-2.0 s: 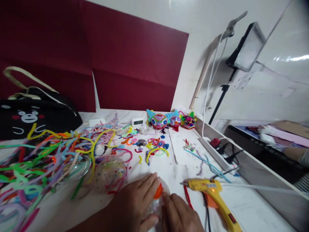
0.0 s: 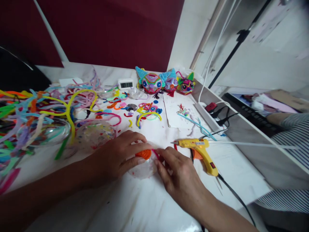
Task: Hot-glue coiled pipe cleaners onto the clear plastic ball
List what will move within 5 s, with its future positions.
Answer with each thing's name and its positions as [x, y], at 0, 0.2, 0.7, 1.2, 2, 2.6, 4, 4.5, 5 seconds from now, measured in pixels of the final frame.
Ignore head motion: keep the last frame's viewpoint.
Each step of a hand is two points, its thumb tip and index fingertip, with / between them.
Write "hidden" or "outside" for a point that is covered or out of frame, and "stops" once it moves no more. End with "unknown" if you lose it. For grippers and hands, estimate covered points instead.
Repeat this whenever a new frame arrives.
yellow hot glue gun: [197, 148] [197, 148] [197, 146] [199, 143] [202, 161] [183, 161] [184, 163] [185, 164] [187, 174]
short red pipe cleaner: [176, 148] [176, 148] [176, 148] [175, 152] [158, 142] stops
left hand: [142, 156]/[154, 149] [141, 154]/[154, 149] [142, 155]/[154, 146] [142, 156]/[153, 143] stops
right hand: [158, 159]/[152, 160] [165, 152]/[160, 148] [202, 158]/[201, 153] [202, 159]/[205, 151] [194, 169]/[204, 161] [178, 172]/[182, 163] [179, 174]/[182, 165] [180, 176]/[182, 167] [183, 187]/[184, 176]

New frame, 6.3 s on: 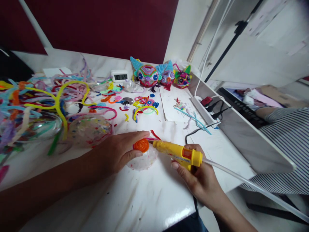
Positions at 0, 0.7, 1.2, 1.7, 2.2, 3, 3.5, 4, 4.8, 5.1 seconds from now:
yellow hot glue gun: [180, 153] [183, 162] [183, 162] [182, 165] [182, 155] [177, 151] [182, 159] [181, 158] [176, 152] [179, 159]
right hand: [175, 164]/[176, 159] [178, 172]/[180, 164] [178, 172]/[181, 163] [178, 175]/[179, 170] [177, 165]/[178, 161] [174, 160]/[175, 156] [179, 170]/[180, 162] [178, 168]/[180, 161] [174, 162]/[176, 158] [177, 168]/[179, 159]

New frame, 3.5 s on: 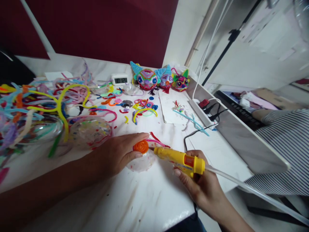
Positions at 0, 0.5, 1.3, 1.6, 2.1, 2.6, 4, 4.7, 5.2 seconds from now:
yellow hot glue gun: [181, 160] [180, 159] [175, 153] [178, 159] [184, 166] [195, 139] [187, 137] stops
short pink pipe cleaner: [155, 142] [155, 142] [155, 142] [155, 142] [155, 142] [155, 142] [150, 152] [148, 157] [146, 156]
left hand: [141, 151]/[149, 136] [140, 150]/[149, 136] [140, 150]/[149, 135] [140, 149]/[148, 135] [140, 150]/[148, 136] [140, 149]/[147, 135] [141, 151]/[150, 142] stops
right hand: [178, 170]/[180, 163] [177, 169]/[179, 162] [174, 163]/[175, 159] [176, 169]/[178, 160] [181, 176]/[181, 172] [189, 142]/[195, 143] [149, 158]/[146, 158] [151, 163]/[143, 161] [147, 164]/[143, 159]

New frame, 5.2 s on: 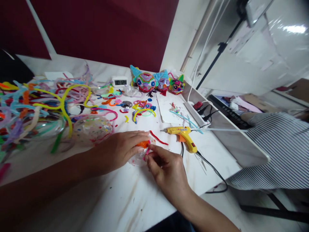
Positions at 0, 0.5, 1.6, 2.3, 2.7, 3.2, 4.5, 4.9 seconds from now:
clear plastic half ball with orange coil: [141, 151] [142, 151] [143, 151] [142, 152] [142, 151] [140, 152] [143, 146] [145, 146]
short pink pipe cleaner: [147, 151] [146, 152] [145, 150] [144, 149] [144, 149] [140, 150] [145, 147] [147, 145]
left hand: [142, 146]/[150, 139] [145, 148]/[151, 139] [142, 153]/[151, 140] [141, 150]/[152, 140] [140, 150]/[151, 137] [139, 151]/[149, 138] [145, 145]/[146, 133] [143, 145]/[150, 133]
right hand: [148, 157]/[144, 154] [145, 159]/[147, 149] [149, 169]/[141, 151] [158, 154]/[146, 147] [157, 154]/[146, 145] [151, 159]/[142, 146] [155, 147]/[146, 142] [156, 150]/[149, 142]

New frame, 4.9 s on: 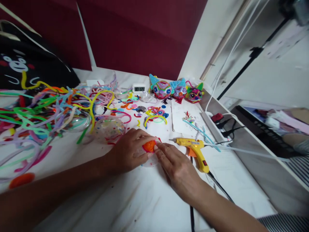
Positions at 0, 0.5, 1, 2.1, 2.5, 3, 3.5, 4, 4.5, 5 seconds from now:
yellow hot glue gun: [195, 147] [195, 147] [195, 147] [195, 147] [195, 147] [191, 145] [194, 145] [200, 146] [200, 150] [189, 164]
short pink pipe cleaner: [150, 153] [153, 152] [156, 149] [154, 150] [153, 151] [153, 149] [153, 150] [154, 150] [154, 152] [155, 152]
left hand: [149, 151]/[157, 140] [149, 151]/[157, 140] [151, 154]/[155, 142] [149, 153]/[155, 145] [148, 153]/[152, 145] [149, 151]/[153, 143] [150, 152]/[156, 146] stops
right hand: [160, 159]/[154, 149] [162, 161]/[155, 151] [162, 163]/[154, 154] [157, 163]/[156, 154] [151, 166]/[153, 147] [189, 152]/[189, 150] [197, 157]/[199, 160] [205, 161]/[207, 163] [203, 169]/[202, 165] [186, 180]/[188, 167]

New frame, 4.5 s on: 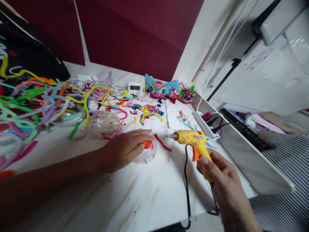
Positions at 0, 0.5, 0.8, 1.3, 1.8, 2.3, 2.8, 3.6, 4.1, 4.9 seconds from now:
yellow hot glue gun: [195, 141] [185, 155] [181, 157] [178, 156] [179, 161] [178, 156] [178, 160] [178, 161] [178, 161] [175, 153]
right hand: [198, 156]/[196, 155] [183, 169]/[185, 157] [180, 171]/[179, 161] [177, 171]/[175, 162] [178, 177]/[177, 165] [178, 170]/[175, 163] [177, 176]/[176, 163] [177, 178]/[178, 163] [177, 177]/[177, 164] [174, 169]/[173, 159]

